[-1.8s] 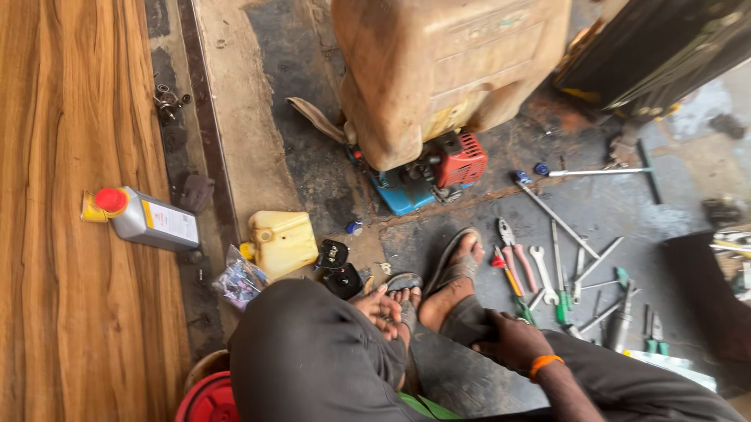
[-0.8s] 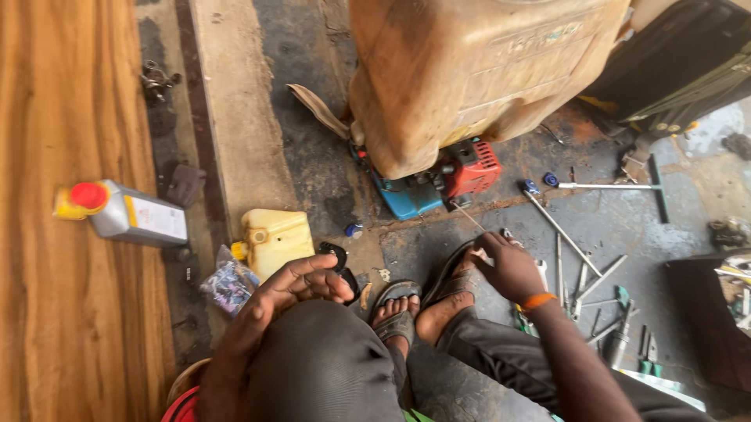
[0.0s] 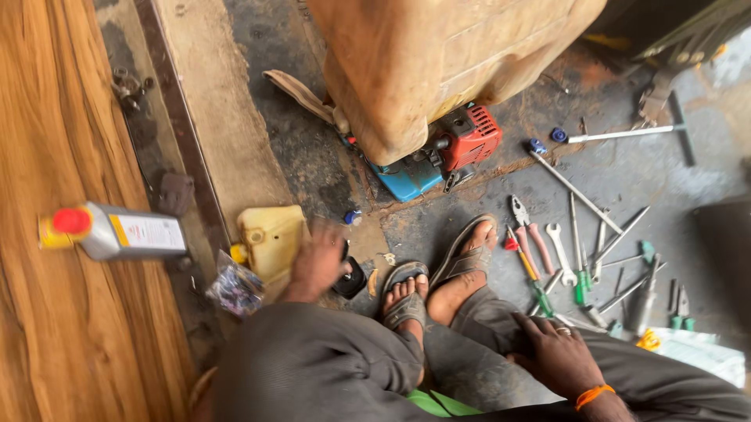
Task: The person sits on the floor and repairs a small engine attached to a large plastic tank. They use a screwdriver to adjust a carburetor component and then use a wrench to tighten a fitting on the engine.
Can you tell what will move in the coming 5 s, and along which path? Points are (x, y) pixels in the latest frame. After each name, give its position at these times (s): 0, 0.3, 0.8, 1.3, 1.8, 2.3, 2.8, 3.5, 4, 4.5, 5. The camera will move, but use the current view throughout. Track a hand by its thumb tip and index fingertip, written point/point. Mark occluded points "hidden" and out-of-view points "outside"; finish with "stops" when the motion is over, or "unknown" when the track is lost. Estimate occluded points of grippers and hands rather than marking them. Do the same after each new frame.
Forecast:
small carburetor with red lever: hidden hidden hidden (405, 258) (438, 269) (463, 270) (458, 275) (424, 267) (361, 274) (354, 234) (395, 275)
black plastic air filter housing: (341, 249) (344, 251) (344, 250) (416, 243) (441, 255) (400, 246) (374, 254) hidden hidden hidden hidden
pale blue-green plastic packet: (698, 358) (698, 358) (698, 358) (698, 358) (698, 358) (698, 358) (698, 358) (698, 358) (698, 358) (698, 358) (720, 346)
left hand: (346, 269)/(339, 228) (332, 282)/(339, 236) (332, 277)/(329, 237) (405, 272)/(398, 229) (443, 292)/(436, 238) (405, 269)/(392, 225) (379, 274)/(367, 225) (402, 261)/(388, 240) (378, 248)/(387, 252) (355, 234)/(376, 217) (409, 268)/(405, 268)
right hand: (508, 357)/(516, 309) (502, 366)/(514, 315) (497, 365)/(505, 312) (476, 308)/(481, 278) (449, 266)/(434, 262) (478, 266)/(457, 267) (467, 271)/(454, 270) (430, 283)/(438, 253) (519, 285)/(542, 245) outside/(743, 341) (722, 345)/outside

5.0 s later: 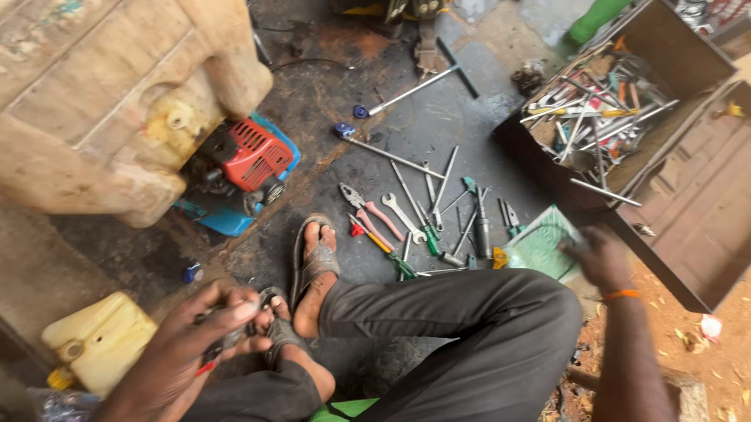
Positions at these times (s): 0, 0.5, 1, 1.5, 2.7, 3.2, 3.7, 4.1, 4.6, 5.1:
pale blue-green plastic packet: (544, 246) (303, 331) (301, 310) (292, 312) (282, 339) (299, 341) (312, 343) (322, 346) (303, 319) (393, 296)
thin black throttle cable: hidden (305, 288) (305, 254) (297, 251) hidden (331, 303) (333, 296) (335, 291) (337, 285) (348, 355)
thin metal pick tool: hidden hidden hidden (446, 201) (305, 281) (341, 269) (325, 295) (418, 202) hidden hidden
left hand: (241, 316)/(243, 315) (304, 312)/(309, 296) (276, 279)/(289, 277) (270, 280)/(282, 278) (294, 310)/(279, 307) (307, 308)/(292, 304) (299, 323)/(292, 302) (323, 311)/(301, 311) (306, 266)/(292, 275) (283, 170)/(274, 176)
right hand: (554, 241)/(575, 224) (320, 300)/(310, 278) (424, 216)/(428, 212) (431, 202)/(436, 199) (316, 291)/(315, 283) (358, 278)/(350, 268) (327, 303)/(326, 291) (401, 198)/(403, 187) (322, 298)/(325, 284) (445, 321)/(439, 305)

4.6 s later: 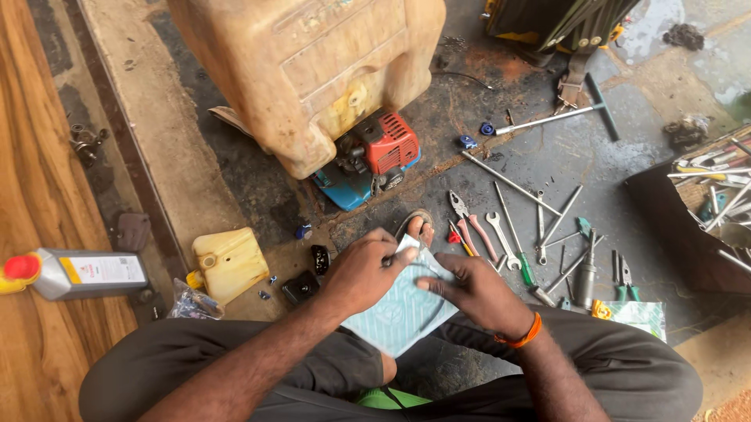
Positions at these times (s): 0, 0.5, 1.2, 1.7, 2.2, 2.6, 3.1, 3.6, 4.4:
small carburetor with red lever: hidden hidden hidden hidden (454, 203) (440, 236) (421, 281) (415, 320) (427, 324)
pale blue-green plastic packet: (402, 299) (494, 307) (514, 256) (504, 293) (502, 95) stops
thin black throttle cable: (437, 281) (434, 346) (578, 217) (492, 116) (442, 244) (451, 269) (530, 205) (567, 293) (544, 313)
green and white strip of plastic wrapper: hidden (420, 193) (483, 188) (480, 173) stops
left hand: (415, 255)/(397, 259) (412, 166)/(401, 170) (535, 128)/(498, 121) (491, 121)/(491, 127) (458, 189)/(461, 196) (425, 173)/(419, 184) (427, 241)/(441, 275) (417, 261)/(435, 333) (437, 276)/(437, 284)
right hand: (421, 287)/(425, 276) (540, 349)/(540, 331) (553, 244)/(544, 238) (527, 255)/(537, 257) (471, 240)/(460, 224) (461, 314)/(447, 288) (564, 249)/(545, 213) (471, 314)/(465, 297) (465, 325)/(454, 304)

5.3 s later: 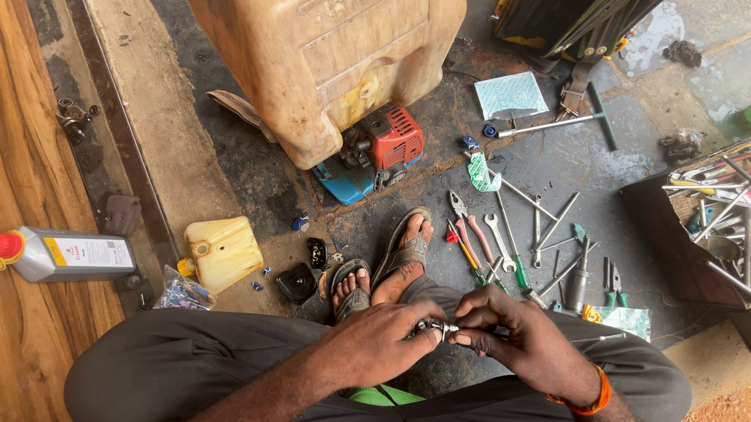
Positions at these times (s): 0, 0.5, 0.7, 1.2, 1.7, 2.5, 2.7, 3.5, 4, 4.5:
small carburetor with red lever: (431, 329) (440, 333) (427, 325) (428, 332) (434, 310) (430, 312) (434, 306) (437, 314) (436, 315) (434, 305)
thin black throttle cable: (540, 336) (572, 360) (576, 361) (558, 356) (557, 351) (547, 354) (555, 358) (564, 360) (568, 354) (528, 330)
left hand: (433, 341)/(434, 325) (441, 331)/(438, 317) (435, 338)/(429, 319) (434, 335)/(432, 318) (452, 331)/(432, 277) (449, 333)/(427, 290) (448, 324)/(431, 283) (450, 333)/(448, 307) (453, 336)/(445, 305) (450, 325)/(445, 291)
right hand: (464, 341)/(455, 313) (452, 341)/(444, 322) (452, 339)/(442, 317) (447, 342)/(440, 316) (458, 323)/(455, 310) (454, 321)/(445, 311) (461, 315)/(452, 306) (467, 321)/(456, 312) (461, 322)/(457, 318) (481, 317)/(465, 313)

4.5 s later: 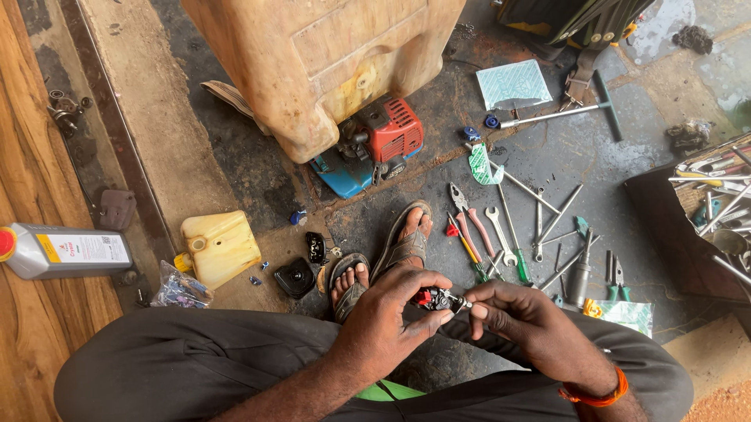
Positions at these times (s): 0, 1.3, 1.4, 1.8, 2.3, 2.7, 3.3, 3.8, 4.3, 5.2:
small carburetor with red lever: (433, 300) (415, 273) (419, 275) (415, 274) (426, 280) (414, 273) (414, 283) (427, 290) (431, 293) (427, 297)
thin black throttle cable: (528, 325) (519, 298) (519, 298) (518, 298) (514, 302) (495, 308) (481, 319) stops
left hand: (449, 320)/(444, 286) (431, 290)/(413, 261) (435, 294)/(416, 265) (429, 288)/(419, 264) (442, 301)/(427, 269) (434, 282)/(420, 242) (429, 300)/(414, 247) (441, 311)/(428, 248) (441, 313)/(438, 249) (441, 315)/(437, 267)
right hand: (481, 312)/(464, 307) (506, 299)/(493, 286) (504, 298)/(490, 287) (504, 300)/(489, 290) (482, 300)/(470, 290) (462, 302)/(456, 296) (452, 313)/(450, 300) (456, 306)/(441, 284) (454, 307)/(446, 284) (446, 310)/(444, 291)

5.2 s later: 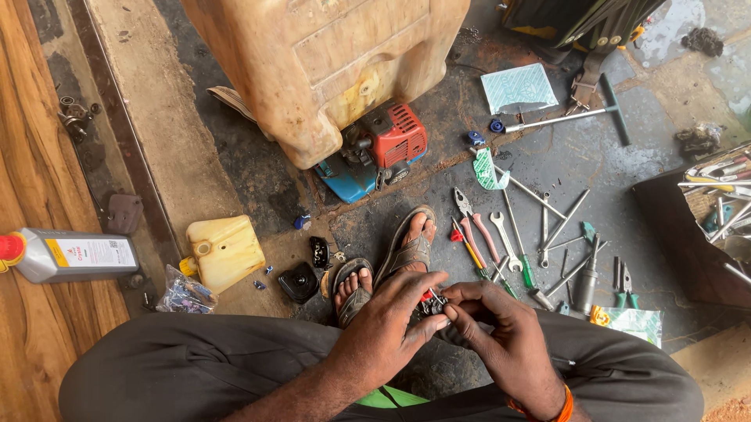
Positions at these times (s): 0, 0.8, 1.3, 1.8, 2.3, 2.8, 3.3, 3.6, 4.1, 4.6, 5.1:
small carburetor with red lever: (431, 304) (437, 310) (435, 304) (429, 300) (430, 294) (429, 296) (427, 292) (428, 295) (434, 301) (439, 301) (430, 324)
thin black throttle cable: (483, 326) (486, 332) (485, 325) (484, 322) (490, 315) (491, 321) (490, 316) (499, 311) (509, 300) (513, 304) (508, 329)
left hand: (445, 322)/(442, 274) (448, 334)/(447, 283) (447, 328)/(444, 275) (446, 326)/(433, 281) (443, 315)/(433, 276) (443, 313)/(438, 282) (442, 309)/(433, 280) (451, 319)/(441, 266) (451, 316)/(445, 285) (454, 322)/(440, 282) (457, 331)/(444, 307)
right hand: (451, 317)/(449, 297) (450, 325)/(455, 301) (454, 314)/(452, 300) (453, 312)/(449, 294) (463, 306)/(448, 293) (463, 312)/(462, 292) (466, 305)/(452, 310) (475, 303)/(461, 300) (485, 302)/(473, 305) (492, 306)/(477, 306) (481, 333)/(466, 330)

